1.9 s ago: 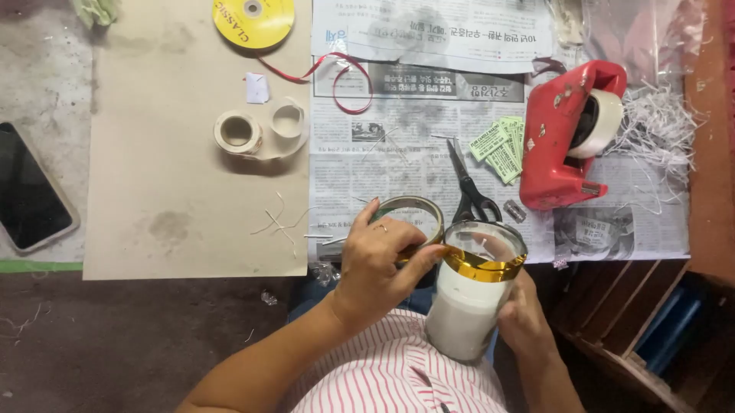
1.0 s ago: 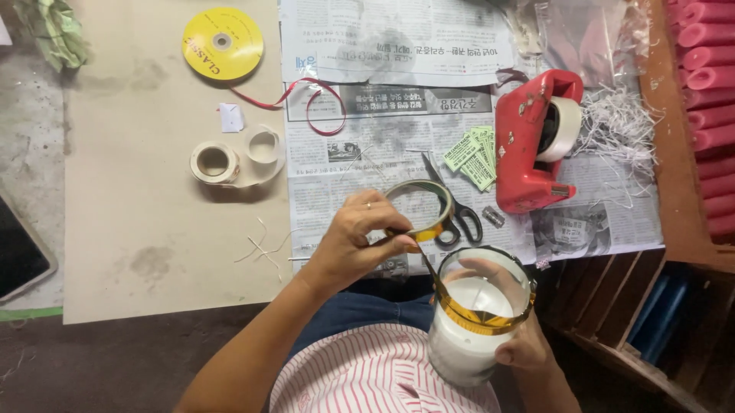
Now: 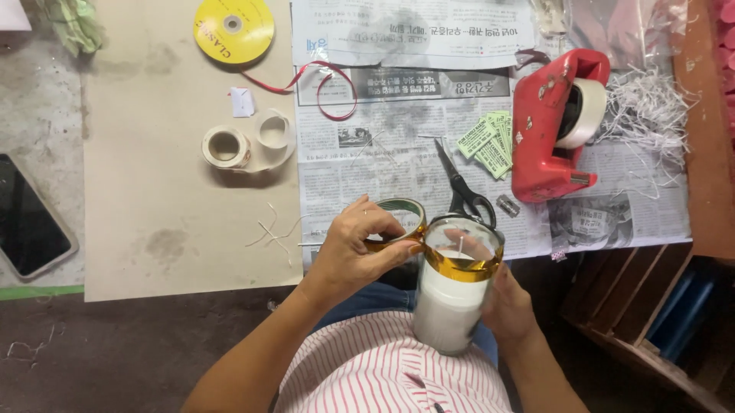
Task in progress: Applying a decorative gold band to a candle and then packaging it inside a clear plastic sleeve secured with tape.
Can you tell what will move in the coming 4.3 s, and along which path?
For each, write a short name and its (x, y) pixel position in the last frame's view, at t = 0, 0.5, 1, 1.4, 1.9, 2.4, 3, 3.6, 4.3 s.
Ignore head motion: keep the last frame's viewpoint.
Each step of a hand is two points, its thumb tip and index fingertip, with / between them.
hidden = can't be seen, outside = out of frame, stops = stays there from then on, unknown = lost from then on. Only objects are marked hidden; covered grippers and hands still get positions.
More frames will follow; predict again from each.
white candle in clear glass: (456, 283) (464, 277) (470, 272) (438, 198) (425, 184) (425, 184) (425, 184) (425, 184) (423, 172)
roll of gold tape: (393, 225) (393, 219) (400, 175) (397, 120) (384, 117) (384, 118) (396, 99) (355, 87) (319, 130)
black-handled scissors: (461, 188) (461, 188) (461, 188) (461, 188) (469, 179) (473, 192) (515, 158) (504, 123) (459, 171)
left hand: (418, 244)/(398, 245) (424, 259)/(393, 252) (421, 213)/(398, 207) (408, 153)/(396, 147) (405, 139)/(394, 137) (387, 142)/(380, 142) (383, 130)/(382, 132) (358, 120)/(350, 126) (439, 207)/(401, 134)
right hand: (501, 260)/(448, 237) (480, 304)/(456, 228) (485, 302)/(459, 225) (428, 251)/(431, 164) (456, 210)/(463, 166) (481, 219)/(484, 195) (539, 188)/(526, 169) (528, 136)/(549, 140) (499, 181)/(497, 163)

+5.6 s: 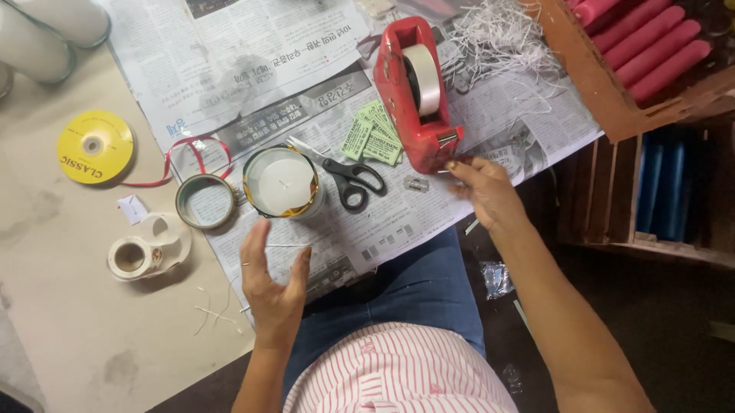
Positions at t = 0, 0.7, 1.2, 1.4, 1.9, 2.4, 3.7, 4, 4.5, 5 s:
strip of clear tape: (443, 172) (439, 208) (404, 229) (386, 233) (308, 230) (287, 217) (280, 211) hidden hidden hidden
left hand: (304, 251)/(267, 224) (438, 226)/(420, 210) (393, 226)/(391, 230) (374, 228)/(373, 233) (276, 243)/(271, 241) (254, 220)/(249, 221) (256, 215)/(253, 214) (280, 204)/(283, 201) (286, 205)/(281, 218) (268, 224)/(267, 209)
right hand: (449, 167)/(452, 168) (450, 210)/(449, 219) (476, 208)/(409, 209) (436, 226)/(406, 222) (340, 220)/(343, 216) (321, 213)/(321, 208) (304, 215)/(300, 214) (293, 209)/(290, 204) (306, 193)/(309, 204) (448, 117)/(449, 121)

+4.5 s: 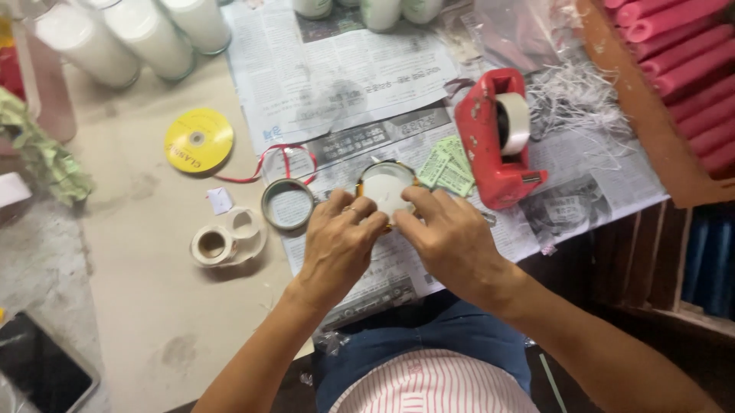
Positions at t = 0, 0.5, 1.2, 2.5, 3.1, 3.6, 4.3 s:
strip of clear tape: hidden hidden hidden (422, 245) (393, 238) (385, 230) (388, 217)
left hand: (386, 218)/(378, 229) (373, 233)/(377, 219) (390, 244)/(360, 163) (397, 272)/(394, 273) (373, 239)/(368, 238) (363, 225)/(358, 226) (360, 212)/(352, 213)
right hand: (411, 210)/(410, 220) (528, 161)/(526, 165) (503, 210)/(506, 211) (462, 223)/(445, 217) (415, 237)/(419, 237) (404, 230)/(409, 231) (419, 215)/(429, 207)

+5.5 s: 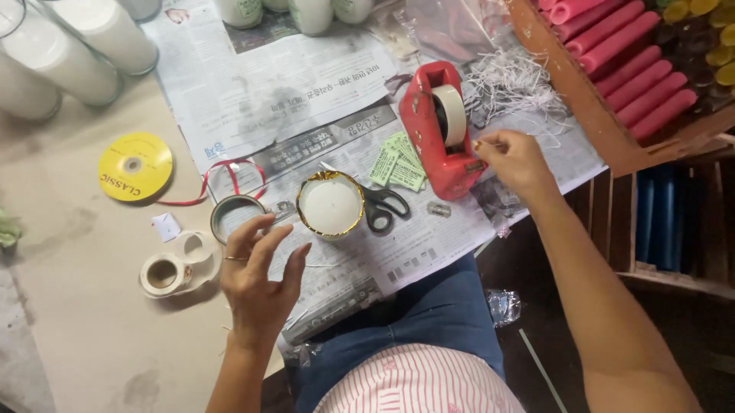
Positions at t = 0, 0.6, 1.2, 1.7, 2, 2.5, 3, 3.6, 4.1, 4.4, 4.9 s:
strip of clear tape: hidden (480, 191) (448, 219) (380, 245) (366, 255) (353, 260) (330, 240) (327, 229) (329, 222) hidden hidden
left hand: (303, 242)/(289, 226) (274, 244)/(269, 237) (360, 233)/(298, 174) (341, 241)/(270, 197) (359, 278)/(335, 260) (341, 268)/(338, 270) (308, 244)/(302, 246) (307, 227)/(299, 227) (293, 221)/(287, 220) (318, 228)/(323, 224) (297, 242)/(277, 217)
right hand: (480, 147)/(479, 145) (484, 193)/(485, 198) (457, 224)/(454, 224) (389, 242)/(384, 251) (370, 245)/(372, 262) (413, 255)/(368, 228) (354, 234)/(357, 233) (351, 226)/(355, 222) (368, 213)/(371, 206) (332, 230)/(329, 227) (431, 181)/(431, 181)

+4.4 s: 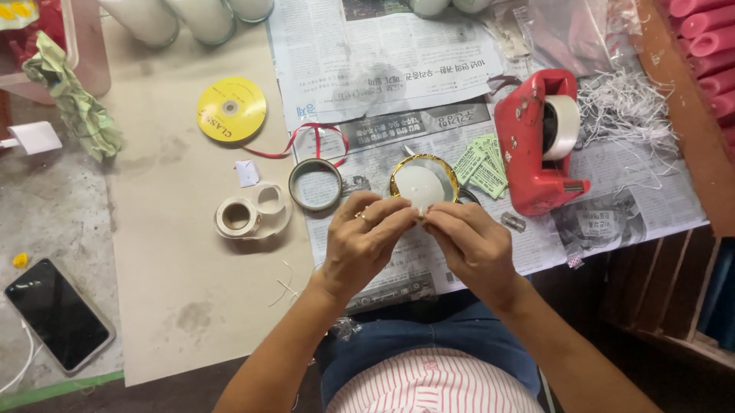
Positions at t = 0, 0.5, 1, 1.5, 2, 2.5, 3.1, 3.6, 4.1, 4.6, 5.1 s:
strip of clear tape: hidden hidden (572, 166) (530, 221) (481, 251) (446, 242) (432, 231) (431, 223) hidden hidden hidden
left hand: (410, 214)/(419, 211) (387, 222)/(379, 193) (350, 237)/(347, 224) (407, 237)/(374, 154) (406, 237)/(379, 194) (425, 256)/(423, 255) (416, 233)/(411, 231) (416, 221)/(410, 220) (399, 212)/(394, 214) (423, 212)/(421, 217) (424, 214)/(414, 220)
right hand: (424, 219)/(424, 215) (538, 194)/(538, 195) (586, 173)/(585, 182) (535, 222)/(536, 220) (486, 251)/(485, 254) (472, 236)/(464, 231) (451, 232)/(455, 230) (448, 220)/(454, 218) (458, 221)/(461, 222) (438, 215)/(442, 222) (442, 215)/(444, 214)

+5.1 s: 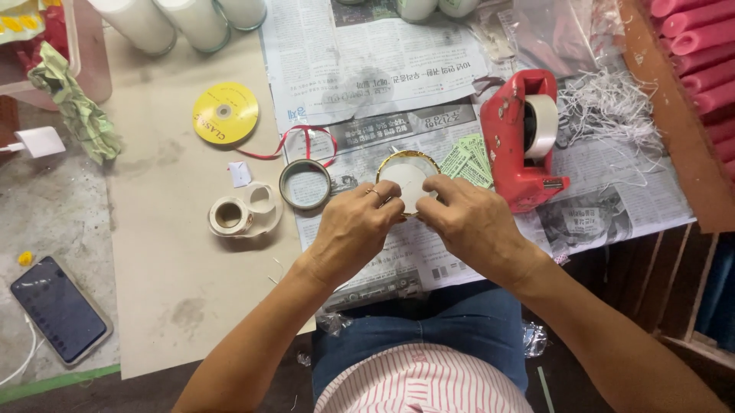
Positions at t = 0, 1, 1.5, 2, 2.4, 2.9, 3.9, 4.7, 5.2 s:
left hand: (403, 208)/(394, 214) (364, 254)/(361, 247) (367, 224)/(364, 199) (400, 338)/(402, 292) (421, 300)/(423, 262) (436, 297)/(427, 277) (430, 280)/(424, 264) (386, 265)/(395, 259) (422, 270)/(417, 253)
right hand: (422, 209)/(424, 208) (406, 277)/(406, 270) (404, 292)/(402, 285) (391, 286)/(387, 266) (355, 272)/(352, 253) (360, 275)/(351, 252) (359, 267)/(357, 244) (367, 314)/(356, 274) (369, 295)/(357, 254)

